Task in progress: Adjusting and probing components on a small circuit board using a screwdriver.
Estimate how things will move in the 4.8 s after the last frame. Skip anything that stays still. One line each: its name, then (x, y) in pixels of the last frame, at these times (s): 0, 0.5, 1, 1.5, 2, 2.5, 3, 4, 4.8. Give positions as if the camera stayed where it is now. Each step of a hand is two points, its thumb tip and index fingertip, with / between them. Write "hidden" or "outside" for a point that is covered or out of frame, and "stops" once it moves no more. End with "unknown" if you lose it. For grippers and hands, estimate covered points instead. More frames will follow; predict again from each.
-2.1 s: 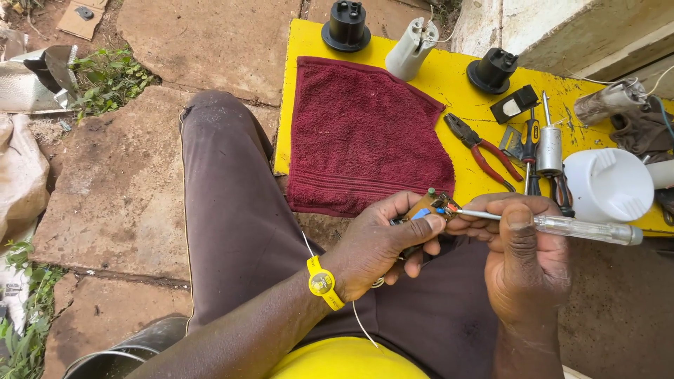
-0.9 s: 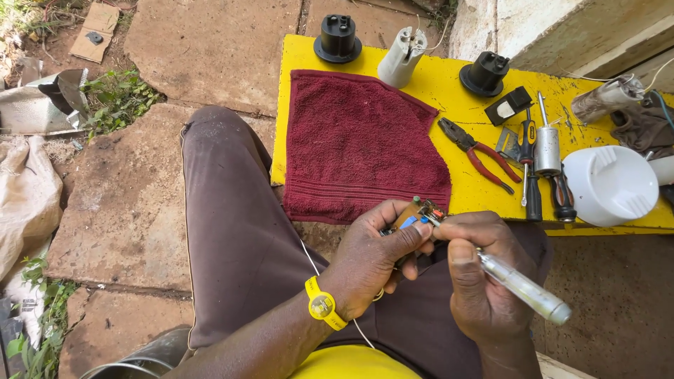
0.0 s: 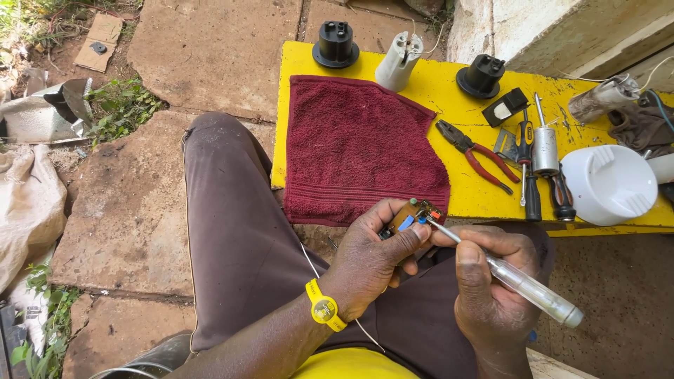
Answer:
small circuit board with wires: (411, 218) (404, 214) (389, 192) (364, 174) (358, 180) (368, 171) (364, 172) (340, 182) (328, 137)
clear-handled tester screwdriver: (510, 276) (492, 277) (536, 260) (513, 214) (497, 165) (527, 259) (486, 155) (501, 157) (527, 200)
left hand: (422, 229)/(421, 216) (417, 226)/(415, 215) (401, 207)/(401, 196) (385, 186)/(374, 170) (381, 187)/(365, 174) (389, 174)/(376, 166) (382, 185)/(365, 174) (360, 183)/(349, 176) (354, 146)/(339, 141)
right hand: (465, 252)/(474, 238) (445, 257)/(456, 240) (500, 242)/(478, 244) (510, 205)/(522, 233) (512, 170)/(518, 189) (528, 244)/(531, 272) (492, 153)/(501, 179) (503, 159)/(509, 177) (517, 208)/(518, 231)

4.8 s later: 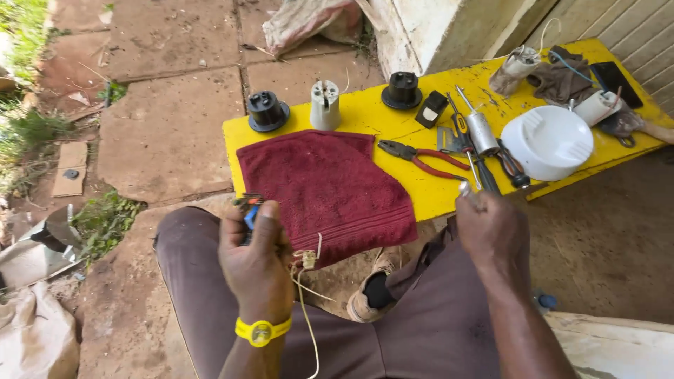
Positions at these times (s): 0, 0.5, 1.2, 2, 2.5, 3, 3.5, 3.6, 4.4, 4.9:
small circuit board with wires: (250, 213) (239, 212) (319, 237) (323, 233) (328, 231) (326, 230) (336, 229) (341, 229) (342, 224) (341, 220)
clear-handled tester screwdriver: (468, 193) (460, 190) (402, 220) (390, 224) (394, 221) (392, 221) (385, 224) (386, 222) (404, 217) (421, 213)
left hand: (275, 213)/(263, 211) (261, 206)/(251, 209) (333, 238)/(326, 237) (337, 230)/(329, 236) (343, 229)/(333, 235) (341, 232)/(332, 237) (353, 236)/(343, 229) (352, 236)/(343, 229) (346, 241)/(334, 201) (344, 238)/(328, 211)
right hand: (462, 203)/(471, 223) (457, 194)/(461, 217) (398, 219)/(412, 232) (388, 228)/(385, 217) (391, 224)/(390, 217) (388, 226)/(387, 220) (383, 227)/(385, 218) (384, 226)/(384, 218) (390, 218)/(386, 223) (409, 207)/(398, 209)

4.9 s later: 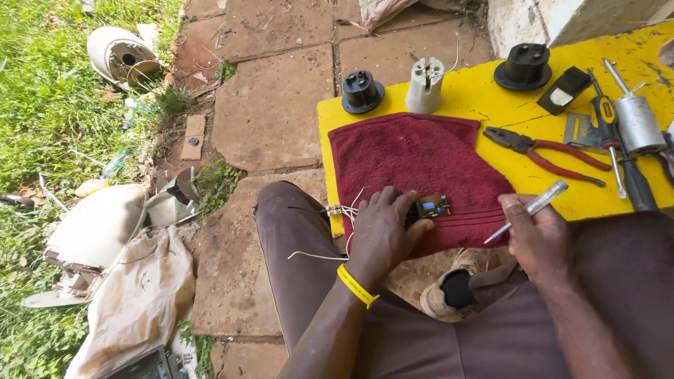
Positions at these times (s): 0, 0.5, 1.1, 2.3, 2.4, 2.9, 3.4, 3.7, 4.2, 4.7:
small circuit board with wires: (428, 208) (426, 210) (424, 203) (419, 205) (422, 206) (418, 202) (421, 204) (413, 201) stops
clear-handled tester screwdriver: (529, 211) (510, 218) (472, 236) (445, 230) (447, 233) (432, 236) (437, 236) (450, 200) (446, 229) (449, 225)
left hand: (430, 228)/(414, 196) (425, 232)/(413, 195) (425, 221)/(408, 193) (420, 221)/(403, 195) (419, 222)/(403, 193) (416, 221)/(400, 191) (416, 221)/(401, 188) (415, 222)/(403, 192) stops
right hand: (514, 202)/(498, 202) (501, 211)/(490, 205) (445, 229)/(460, 225) (428, 231)/(444, 226) (428, 230)/(443, 226) (416, 232)/(429, 224) (418, 230)/(431, 222) (426, 205)/(437, 201) (422, 223)/(424, 212) (425, 218)/(422, 213)

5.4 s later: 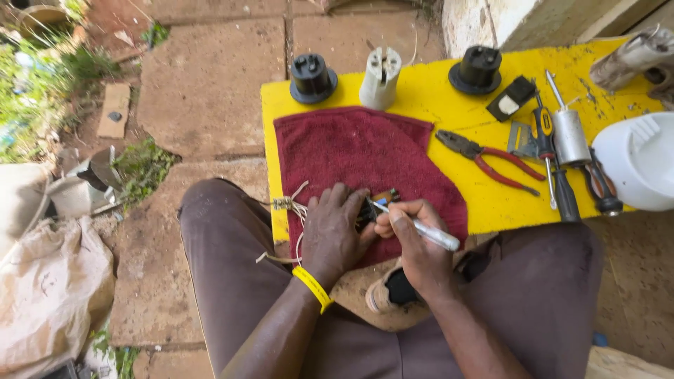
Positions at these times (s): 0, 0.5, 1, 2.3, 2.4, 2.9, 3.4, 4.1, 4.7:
small circuit board with wires: (379, 203) (379, 211) (376, 210) (368, 215) (367, 215) (367, 210) (365, 213) (364, 214) (373, 214)
clear-handled tester screwdriver: (417, 225) (626, 143) (428, 185) (393, 179) (394, 182) (401, 184) (401, 188) (399, 186) (417, 230)
right hand: (398, 218)/(392, 214) (633, 168)/(592, 141) (407, 195)/(394, 200) (378, 187)/(374, 204) (381, 186)/(376, 203) (381, 203)/(376, 206) (381, 207)/(375, 206) (379, 208)/(374, 206) (386, 230)/(385, 217)

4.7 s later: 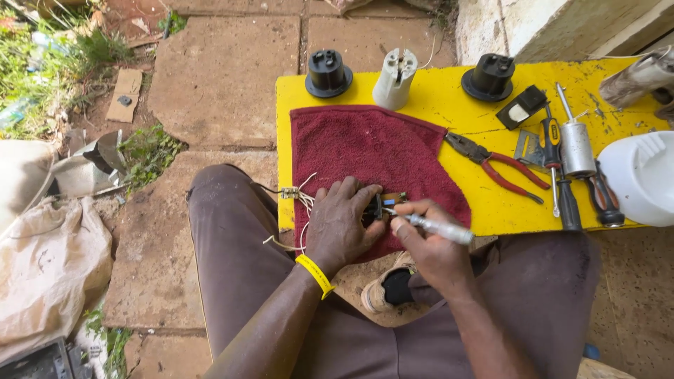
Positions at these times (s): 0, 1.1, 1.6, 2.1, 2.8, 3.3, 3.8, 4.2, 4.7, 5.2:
clear-handled tester screwdriver: (430, 224) (427, 241) (400, 237) (392, 238) (411, 228) (415, 237) (403, 233) (435, 230) (424, 237) (406, 242)
right hand: (399, 222)/(398, 209) (408, 222)/(393, 213) (384, 224)/(384, 210) (378, 219)/(378, 209) (387, 212)/(385, 205) (394, 218)/(393, 212) (386, 217)/(388, 210) (416, 215)/(413, 208) (406, 223)/(398, 211) (391, 237)/(386, 212)

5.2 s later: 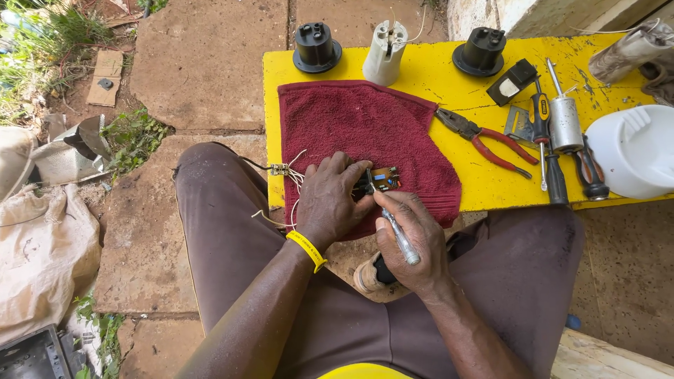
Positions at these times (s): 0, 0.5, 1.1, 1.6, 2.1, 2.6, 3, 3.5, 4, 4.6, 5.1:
small circuit board with wires: (379, 181) (382, 179) (384, 182) (383, 182) (384, 184) (375, 184) (367, 189) (365, 189) (363, 189) (363, 191) hidden
clear-handled tester screwdriver: (394, 224) (394, 221) (398, 224) (396, 221) (435, 217) (420, 204) (397, 206) (382, 214) (389, 167) (394, 209) (392, 231)
dark red towel: (363, 152) (363, 152) (363, 152) (363, 152) (363, 152) (351, 157) (348, 153) (348, 159) (340, 159) stops
left hand: (375, 199)/(368, 165) (377, 198)/(369, 165) (376, 199)/(370, 165) (377, 201)/(370, 168) (379, 200)/(371, 167) (376, 201)/(368, 169) (374, 201)/(367, 171) (373, 204)/(363, 180) stops
right hand: (379, 221)/(374, 195) (377, 216)/(372, 188) (377, 216)/(373, 190) (380, 216)/(376, 189) (412, 209)/(405, 189) (402, 191)/(406, 184) (381, 196)/(382, 189) (363, 196)/(365, 191) (367, 172)/(369, 162) (375, 199)/(379, 193) (382, 220)/(377, 210)

